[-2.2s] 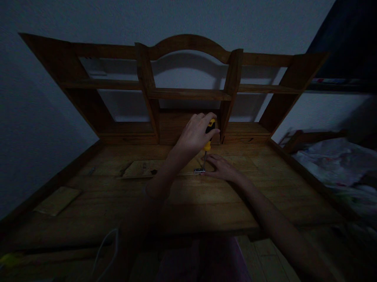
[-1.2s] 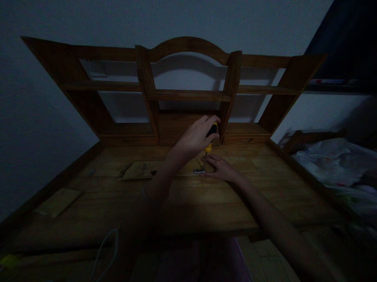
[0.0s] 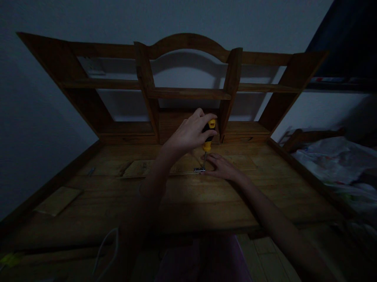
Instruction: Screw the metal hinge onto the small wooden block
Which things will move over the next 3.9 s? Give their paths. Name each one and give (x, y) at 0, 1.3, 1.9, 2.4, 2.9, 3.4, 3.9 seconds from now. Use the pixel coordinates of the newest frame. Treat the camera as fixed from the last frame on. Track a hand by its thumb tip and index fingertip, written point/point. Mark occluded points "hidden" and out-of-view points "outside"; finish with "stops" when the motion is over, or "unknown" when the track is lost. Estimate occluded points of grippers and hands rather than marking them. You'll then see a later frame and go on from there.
left hand: (214, 132)/(218, 120) (215, 131)/(222, 127) (212, 130)/(221, 124) (211, 132)/(217, 120) (213, 131)/(217, 118) (215, 131)/(217, 117) (210, 128)/(217, 121)

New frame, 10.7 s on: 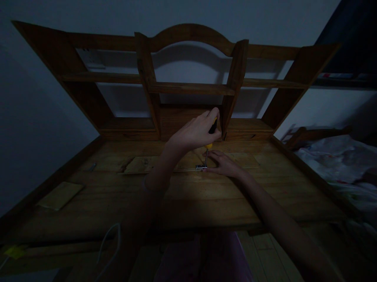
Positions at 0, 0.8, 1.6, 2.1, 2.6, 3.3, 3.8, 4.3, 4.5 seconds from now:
left hand: (216, 131)/(220, 122) (219, 128)/(222, 125) (214, 129)/(218, 119) (205, 127)/(220, 127) (213, 125)/(220, 132) (215, 128)/(215, 133) (222, 128)/(223, 127) (218, 126)/(214, 118) (214, 127)/(216, 116)

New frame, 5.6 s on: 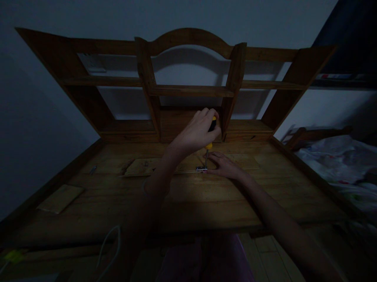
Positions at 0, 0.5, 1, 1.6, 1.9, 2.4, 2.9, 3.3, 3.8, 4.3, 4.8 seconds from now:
left hand: (218, 127)/(220, 121) (213, 128)/(217, 119) (215, 133)/(219, 119) (212, 135)/(220, 122) (206, 134)/(220, 125) (216, 128)/(218, 128) (218, 128)/(216, 120) (213, 128)/(218, 118) (215, 126)/(217, 117) (214, 129)/(214, 118) (217, 131)/(218, 117)

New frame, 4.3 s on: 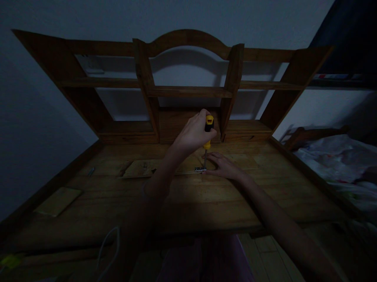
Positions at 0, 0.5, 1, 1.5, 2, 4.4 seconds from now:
yellow and black screwdriver: (207, 143) (210, 143) (212, 139) (216, 131) (221, 111) (227, 167)
small flat wooden block: (58, 201) (58, 201) (58, 201) (58, 201) (58, 201) (173, 201)
left hand: (213, 130)/(212, 119) (216, 131)/(217, 118) (223, 132)/(216, 119) (221, 130)/(220, 115) (231, 113)/(226, 87) (174, 196)/(174, 171)
right hand: (204, 174)/(202, 158) (204, 174)/(203, 158) (204, 174)/(203, 158) (204, 174)/(203, 158) (204, 174)/(202, 157) (218, 170)/(219, 174)

